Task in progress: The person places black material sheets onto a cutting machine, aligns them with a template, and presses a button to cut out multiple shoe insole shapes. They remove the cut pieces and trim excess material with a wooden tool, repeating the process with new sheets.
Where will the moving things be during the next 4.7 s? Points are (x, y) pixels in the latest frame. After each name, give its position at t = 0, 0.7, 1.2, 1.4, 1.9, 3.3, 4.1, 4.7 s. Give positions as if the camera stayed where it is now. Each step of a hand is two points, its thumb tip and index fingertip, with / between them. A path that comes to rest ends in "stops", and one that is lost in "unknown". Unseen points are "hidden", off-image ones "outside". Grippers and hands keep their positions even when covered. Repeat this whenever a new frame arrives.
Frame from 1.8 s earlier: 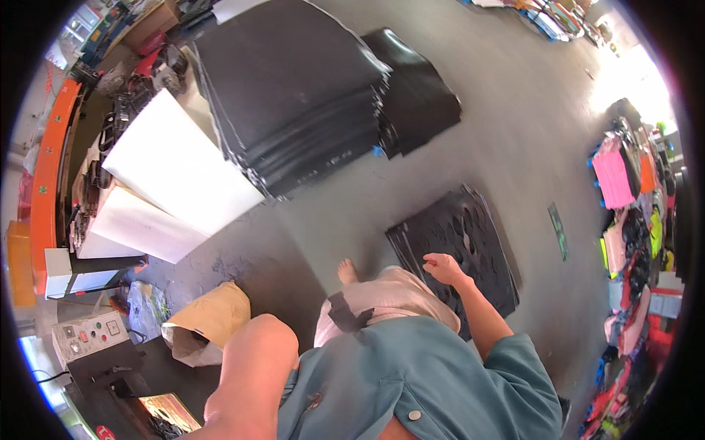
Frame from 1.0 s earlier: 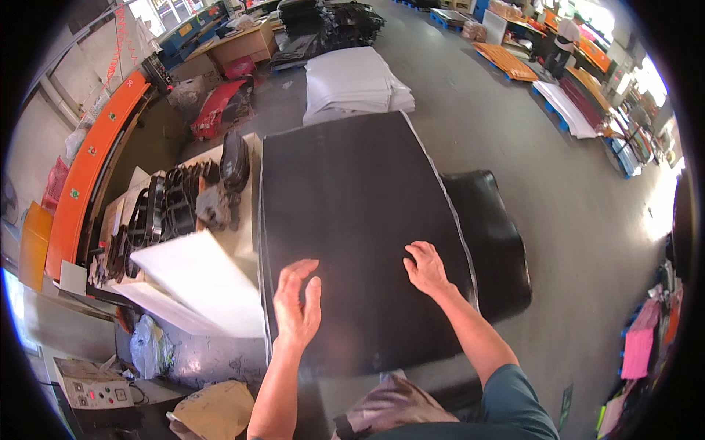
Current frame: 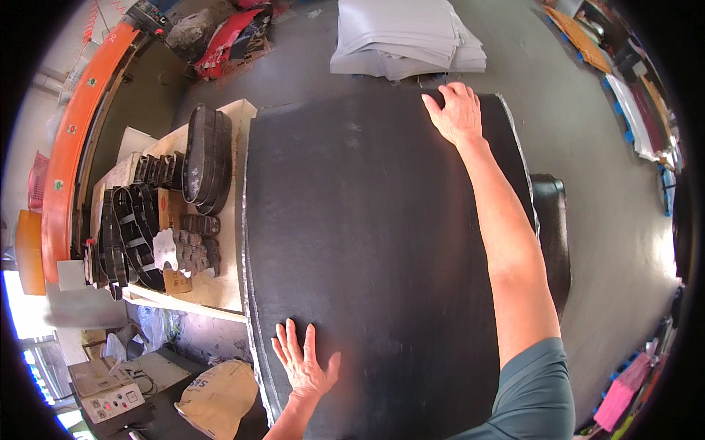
black rubber sheet: (380, 253) (380, 253) (391, 253) (385, 264) (377, 292) outside outside outside
left hand: (336, 355)/(309, 324) (346, 353)/(319, 324) (345, 350)/(318, 322) (344, 347)/(315, 319) (350, 367)/(334, 345) outside outside outside
right hand: (425, 99)/(440, 89) (422, 101)/(448, 88) (428, 101)/(448, 94) (417, 126)/(437, 130) (381, 438)/(394, 429) outside outside outside

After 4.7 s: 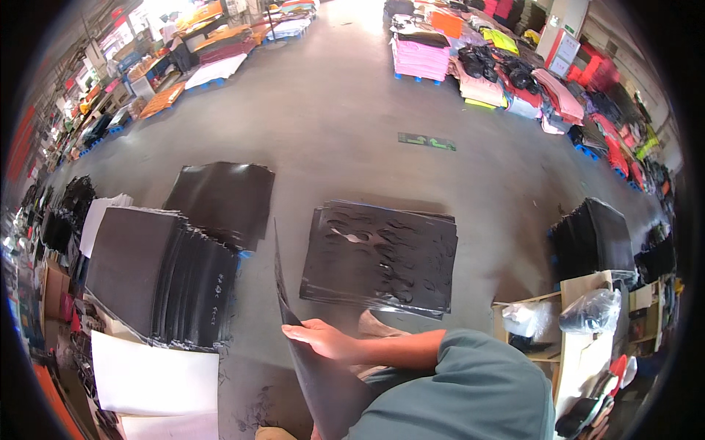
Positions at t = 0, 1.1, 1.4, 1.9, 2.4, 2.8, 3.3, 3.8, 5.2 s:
black rubber sheet: (325, 385) outside hidden hidden outside hidden hidden hidden hidden
left hand: (328, 405)/(328, 388) outside outside unknown
right hand: (286, 329)/(275, 337) (261, 413)/(258, 408) unknown

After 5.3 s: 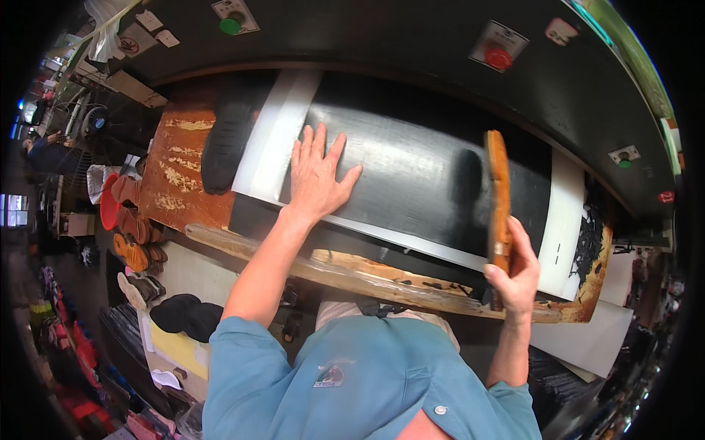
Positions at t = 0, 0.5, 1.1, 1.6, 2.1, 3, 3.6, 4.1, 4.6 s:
orange wooden cutting die: (499, 209) (349, 127) (340, 129) (323, 167) (323, 167) (323, 167) (331, 217) (368, 261) (362, 262)
wooden sliding press table: (369, 262) (369, 262) (369, 262) (378, 261) (406, 249) (365, 245) (323, 356) stops
black slotted sole piece: hidden hidden hidden hidden hidden hidden hidden (328, 292) (310, 294)
left hand: (350, 167)/(337, 133) (307, 175)/(307, 136) (297, 176)/(301, 139) (304, 242)/(304, 242) (309, 225)/(303, 229) (316, 243)/(307, 248) (272, 277)/(269, 260) (296, 314)/(281, 290) (291, 312)/(300, 298)
right hand: (488, 268)/(507, 221) (334, 177)/(357, 136) (310, 156)/(339, 123) (580, 218)/(571, 213) (571, 263)/(562, 261) (508, 272)/(503, 279) (295, 280)/(319, 243) (326, 347)/(350, 284) (328, 344)/(344, 282)

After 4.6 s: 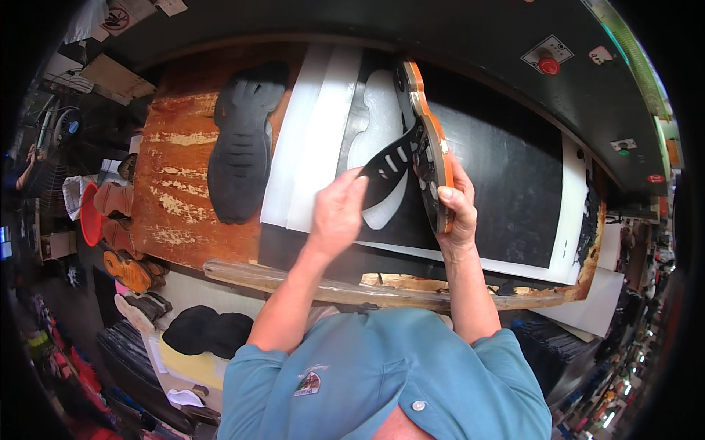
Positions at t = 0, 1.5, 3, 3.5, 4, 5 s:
orange wooden cutting die: (430, 145) (438, 144) hidden hidden (459, 410) (374, 281)
wooden sliding press table: (386, 277) (386, 277) (463, 267) (432, 260) (405, 276) (367, 334)
black slotted sole piece: (391, 163) (220, 240) stops
left hand: (369, 186)/(375, 175) (357, 197)/(348, 162) outside unknown
right hand: (438, 195)/(429, 144) (418, 206)/(437, 164) (558, 252)/(549, 254) (495, 255)/(497, 260) (483, 282)/(484, 286) (399, 269)/(409, 218)

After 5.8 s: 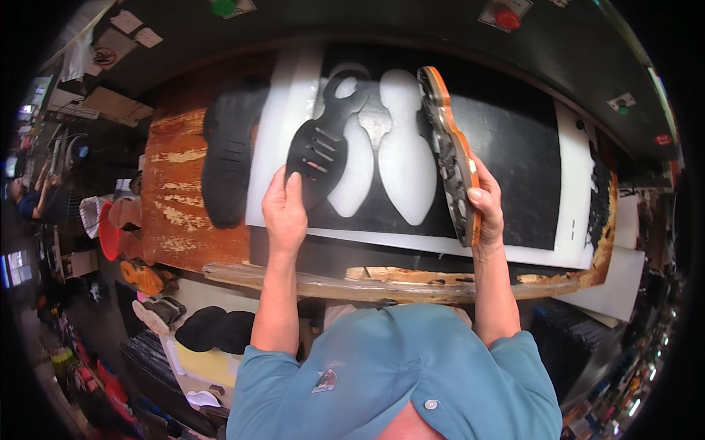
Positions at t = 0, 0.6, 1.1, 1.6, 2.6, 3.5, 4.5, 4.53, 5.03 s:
orange wooden cutting die: (452, 154) (459, 144) (467, 159) (444, 201) stops
wooden sliding press table: (386, 275) (386, 275) (409, 272) (434, 257) (502, 215) (494, 223) (485, 224) (484, 225) (474, 270)
black slotted sole piece: (325, 141) (212, 167) stops
left hand: (295, 173)/(302, 160) (271, 166)/(252, 144) (382, 265)/(389, 258) (370, 243)/(369, 242) (343, 180)/(328, 186) (460, 234)/(445, 236) (456, 251)/(442, 257) (456, 251)/(442, 256) (485, 287)/(481, 289)
right hand: (472, 191)/(455, 147) (445, 193)/(464, 151) (447, 212)/(474, 173) (535, 190)/(539, 177) (546, 218)/(542, 220) (494, 247)/(493, 241) (483, 266)/(488, 260) (484, 266)/(489, 261) (517, 282)/(515, 283)

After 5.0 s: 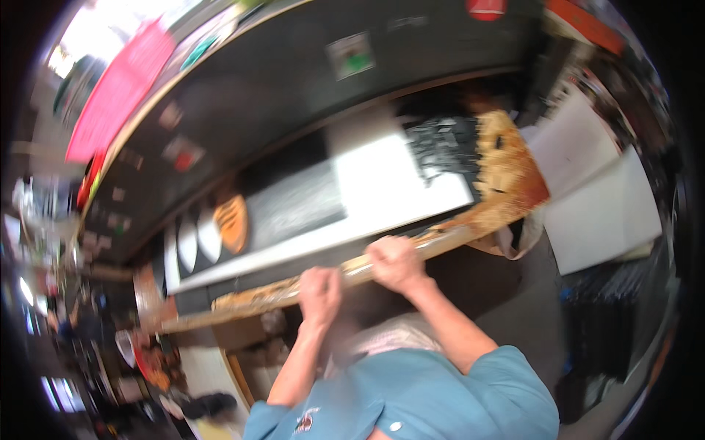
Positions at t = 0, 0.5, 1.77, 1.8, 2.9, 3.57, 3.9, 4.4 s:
orange wooden cutting die: (230, 220) (223, 216) (238, 194) (238, 194) (226, 207) stops
wooden sliding press table: (342, 269) (224, 312) stops
black slotted sole piece: hidden hidden (159, 260) (159, 263) (159, 282) (187, 296) (181, 295) (149, 260)
small black rubber scrap: hidden hidden hidden hidden hidden hidden (179, 267) (198, 224)
left hand: (335, 274)/(333, 278) (205, 237)/(206, 222) (155, 274)/(154, 270) (152, 279)/(151, 276) (158, 302)/(154, 290) (184, 310)/(179, 285) (176, 312)/(175, 289) (139, 272)/(137, 257)
right hand: (373, 253)/(375, 256) (235, 258)/(237, 218) (239, 210)/(255, 190) (238, 210)/(254, 191) (177, 257)/(176, 234) (185, 278)/(178, 269) (185, 266)/(179, 260) (201, 221)/(199, 218)

